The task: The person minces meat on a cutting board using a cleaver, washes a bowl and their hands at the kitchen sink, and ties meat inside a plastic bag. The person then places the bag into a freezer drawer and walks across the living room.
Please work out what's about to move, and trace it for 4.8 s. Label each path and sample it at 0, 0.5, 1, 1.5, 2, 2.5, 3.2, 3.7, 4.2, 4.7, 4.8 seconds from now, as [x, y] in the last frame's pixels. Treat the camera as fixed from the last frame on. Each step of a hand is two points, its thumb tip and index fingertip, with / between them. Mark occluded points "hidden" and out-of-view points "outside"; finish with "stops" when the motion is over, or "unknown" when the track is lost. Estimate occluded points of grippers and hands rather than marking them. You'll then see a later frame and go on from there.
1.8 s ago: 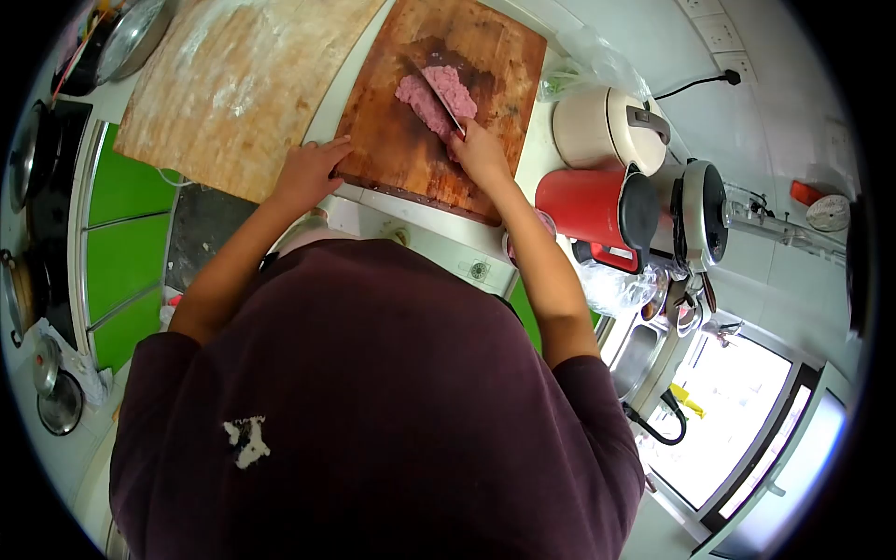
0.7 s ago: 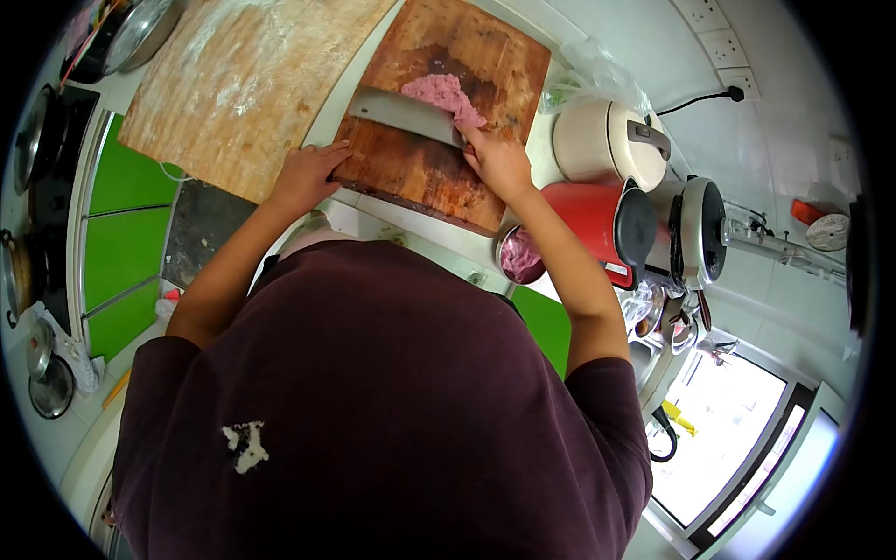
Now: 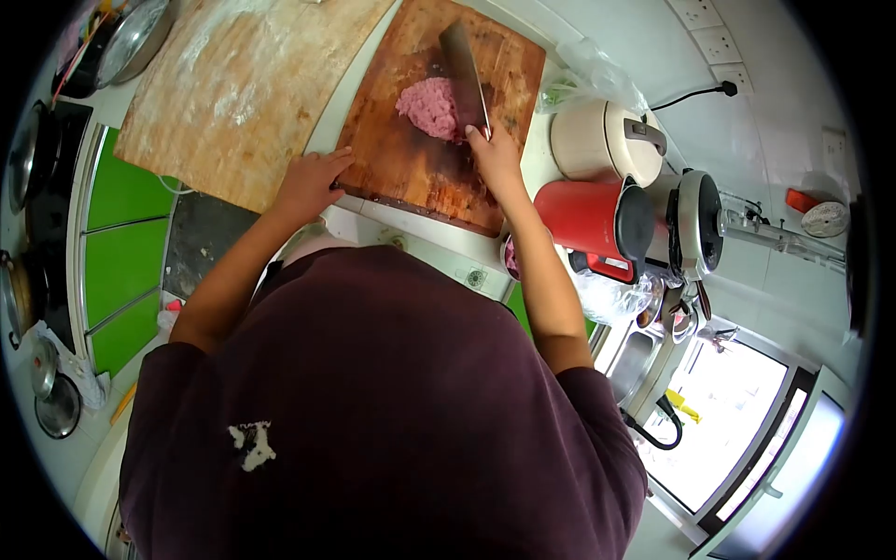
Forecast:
red-handled cleaver: [466, 80] [504, 132] [472, 92] [447, 96] [432, 119] [401, 129] [466, 97] [449, 105] [456, 105] [509, 106] [506, 118]
right hand: [468, 129]/[474, 130] [497, 168]/[503, 178] [462, 127]/[470, 139] [450, 142]/[456, 144] [457, 167]/[459, 151] [436, 175]/[438, 156] [470, 143]/[474, 141] [461, 145]/[468, 141] [462, 141]/[468, 139] [503, 147]/[504, 159] [498, 153]/[500, 164]

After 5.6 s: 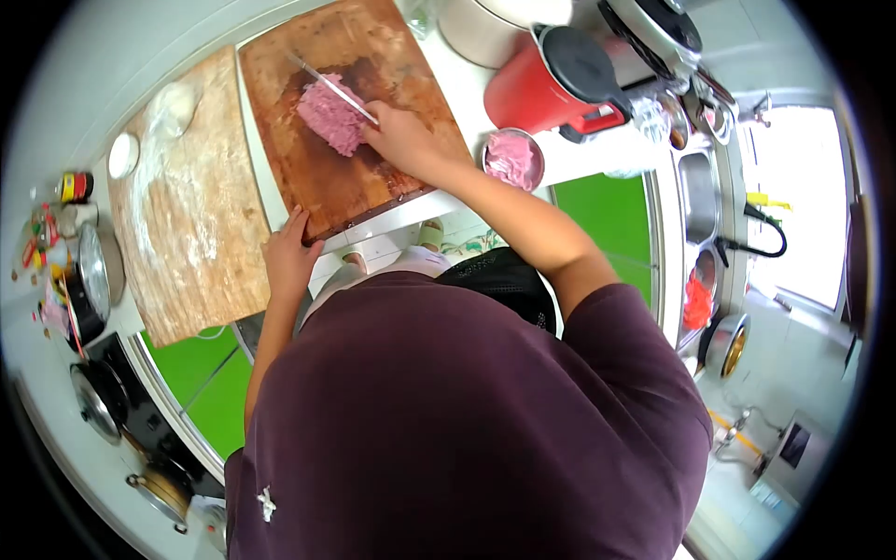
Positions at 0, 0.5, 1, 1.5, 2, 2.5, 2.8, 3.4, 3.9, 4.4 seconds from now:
red-handled cleaver: [337, 91] [357, 81] [391, 82] [409, 119] [328, 77] [298, 84] [304, 90] [369, 74] [323, 89] [314, 102]
left hand: [319, 246]/[304, 213] [318, 240]/[308, 213] [330, 226]/[321, 206] [313, 245]/[297, 219] [304, 253]/[292, 218] stops
right hand: [365, 133]/[370, 122] [382, 121]/[384, 116] [401, 117]/[407, 114] [420, 154]/[428, 157] [346, 125]/[351, 121] [333, 121]/[339, 115] [339, 130]/[343, 117] [398, 90]/[416, 91] [369, 94]/[368, 90] [368, 129]/[364, 118]

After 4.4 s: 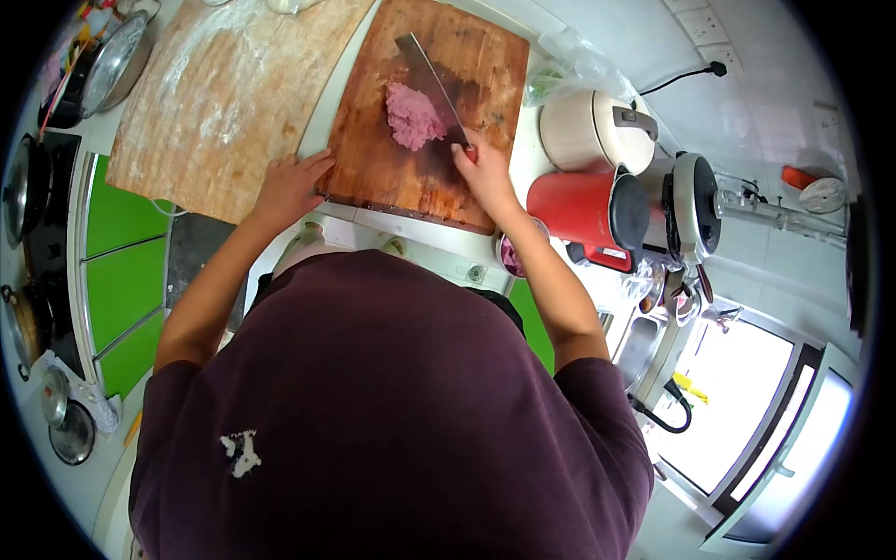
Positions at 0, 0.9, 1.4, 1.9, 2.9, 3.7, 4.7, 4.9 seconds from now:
red-handled cleaver: [433, 91] [418, 110] [408, 107] [404, 110] [405, 121] [445, 73] [469, 110] [455, 87]
right hand: [456, 148]/[457, 136] [440, 159]/[443, 152] [430, 150]/[435, 144] [430, 156]/[433, 146] [434, 165]/[439, 149] [451, 128]/[455, 126] [461, 150]/[469, 160] [447, 130]/[458, 140]

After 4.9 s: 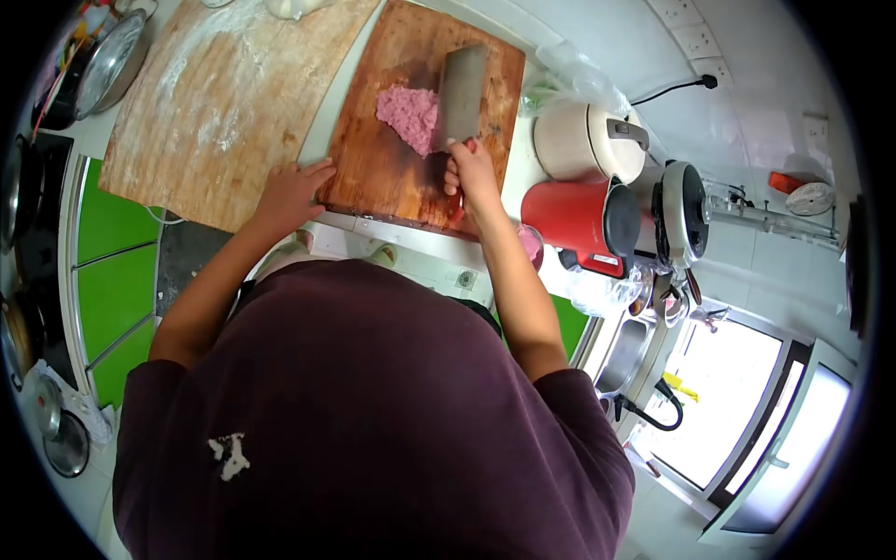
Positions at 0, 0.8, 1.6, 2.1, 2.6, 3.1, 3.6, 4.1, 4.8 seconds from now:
red-handled cleaver: [461, 101] [401, 105] [436, 112] [472, 115] [494, 139] [479, 165] [482, 179] stops
small steel bowl: [528, 248] [528, 248] [528, 248] [528, 248] [528, 248] [528, 248] [507, 246] [523, 277] [612, 326]
chunk of raw meat: [529, 245] [529, 245] [529, 245] [529, 245] [529, 245] [529, 245] [509, 245] [530, 282] [624, 325]
left hand: [317, 209]/[329, 170] [316, 209]/[330, 172] [317, 211]/[329, 171] [319, 211]/[332, 172] [319, 206]/[334, 172] [378, 201]/[392, 180] [519, 268]/[531, 248] [537, 304]/[567, 291] [630, 339]/[642, 337]
right hand: [450, 142]/[460, 152] [413, 153]/[419, 141] [436, 158]/[440, 153] [456, 165]/[459, 164] [470, 183]/[474, 184] [462, 201]/[473, 205] [530, 280]/[529, 281] [541, 298]/[534, 291] [624, 354]/[617, 344]

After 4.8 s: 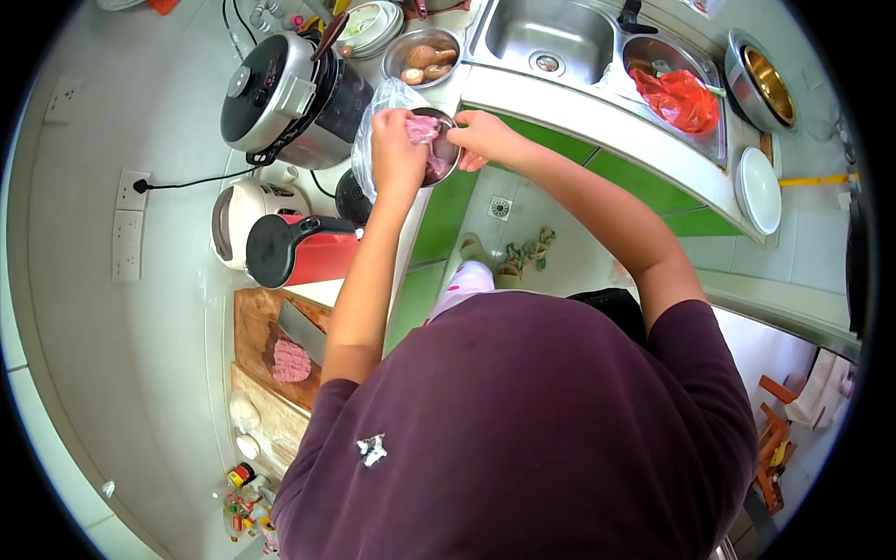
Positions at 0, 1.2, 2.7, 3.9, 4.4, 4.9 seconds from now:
small steel bowl: [430, 146] [440, 74] [609, 19] [591, 1] [621, 44] [534, 30]
chunk of raw meat: [421, 132] [387, 149] stops
left hand: [422, 137]/[411, 117] [450, 72]/[438, 58] [380, 133]/[370, 133] [373, 129]/[354, 129] [376, 133]/[357, 131] [374, 141]/[353, 140]
right hand: [451, 137]/[450, 138] [466, 62]/[460, 58] [630, 17]/[633, 15] [577, 2]/outside [632, 33]/[624, 24] [546, 20]/[531, 4]

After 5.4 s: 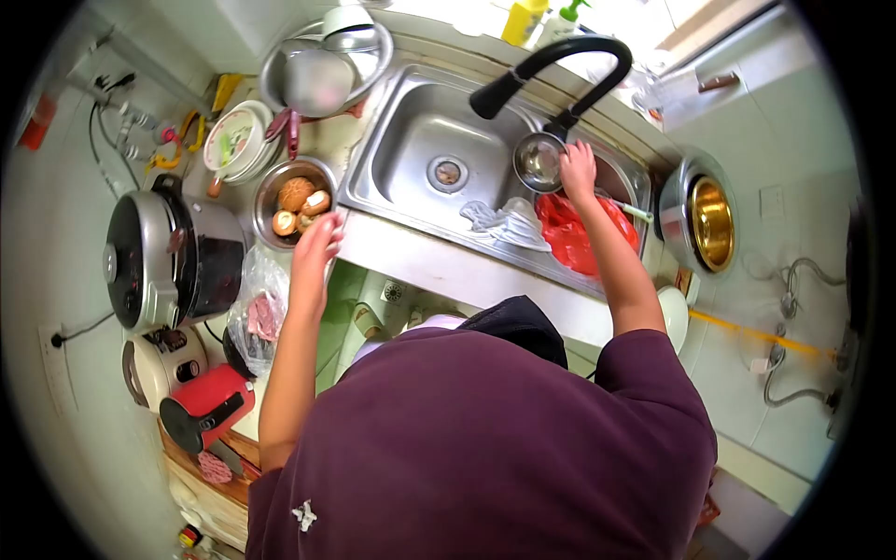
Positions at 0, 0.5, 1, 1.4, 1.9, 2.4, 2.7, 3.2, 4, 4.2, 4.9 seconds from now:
small steel bowl: [540, 162] [516, 156] [473, 163] [437, 170] [469, 197] [477, 181] [466, 153] [475, 148] [483, 142] [488, 133] [484, 130]
white dishcloth: [507, 223] [507, 223] [507, 223] [507, 223] [504, 217] [523, 195] [470, 156] [485, 164] [490, 169] [483, 162] [485, 163]
left hand: [326, 224]/[337, 216] [490, 104]/[496, 113] [470, 126]/[473, 120] [473, 138]/[480, 145] [447, 198]/[457, 184] [472, 199]/[475, 196] [447, 142]/[461, 140] [463, 125]/[468, 118] [467, 113]/[472, 117] [486, 116]/[483, 109] [462, 109]/[472, 117]
right hand: [561, 154]/[564, 145] [537, 149]/[539, 139] [457, 121]/[467, 111] [491, 144]/[476, 143] [517, 232]/[521, 217] [543, 192]/[543, 193] [449, 141]/[453, 132] [497, 147]/[483, 144] [512, 135]/[503, 143] [510, 126]/[504, 130] [460, 123]/[464, 112]

